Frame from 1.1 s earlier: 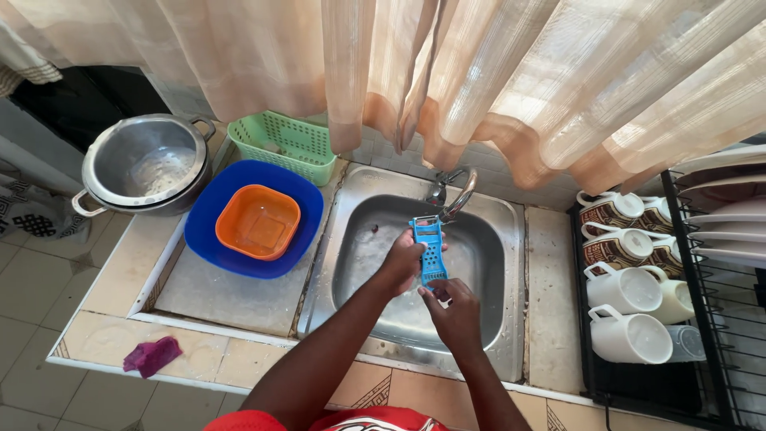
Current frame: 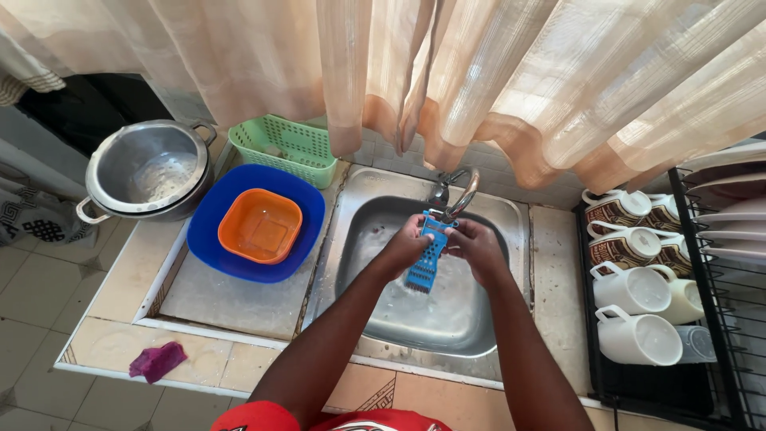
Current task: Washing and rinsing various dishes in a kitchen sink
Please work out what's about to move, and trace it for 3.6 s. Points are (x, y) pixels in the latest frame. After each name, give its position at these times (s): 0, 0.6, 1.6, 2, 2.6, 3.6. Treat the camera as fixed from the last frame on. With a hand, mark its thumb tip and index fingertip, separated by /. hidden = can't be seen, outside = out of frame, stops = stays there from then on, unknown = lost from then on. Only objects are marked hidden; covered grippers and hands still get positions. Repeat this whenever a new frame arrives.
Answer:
blue plastic grater-peeler: (429, 254) (436, 226) (451, 249) (451, 254) (398, 226) (450, 251)
left hand: (433, 240)/(435, 222) (437, 225)/(437, 224) (392, 254)/(398, 240) (373, 274)/(381, 264) (329, 281)/(339, 272) (296, 248)/(291, 239)
right hand: (444, 231)/(443, 226) (457, 214)/(458, 208) (478, 261)/(486, 243) (472, 268)/(478, 250) (422, 232)/(425, 219) (469, 258)/(467, 250)

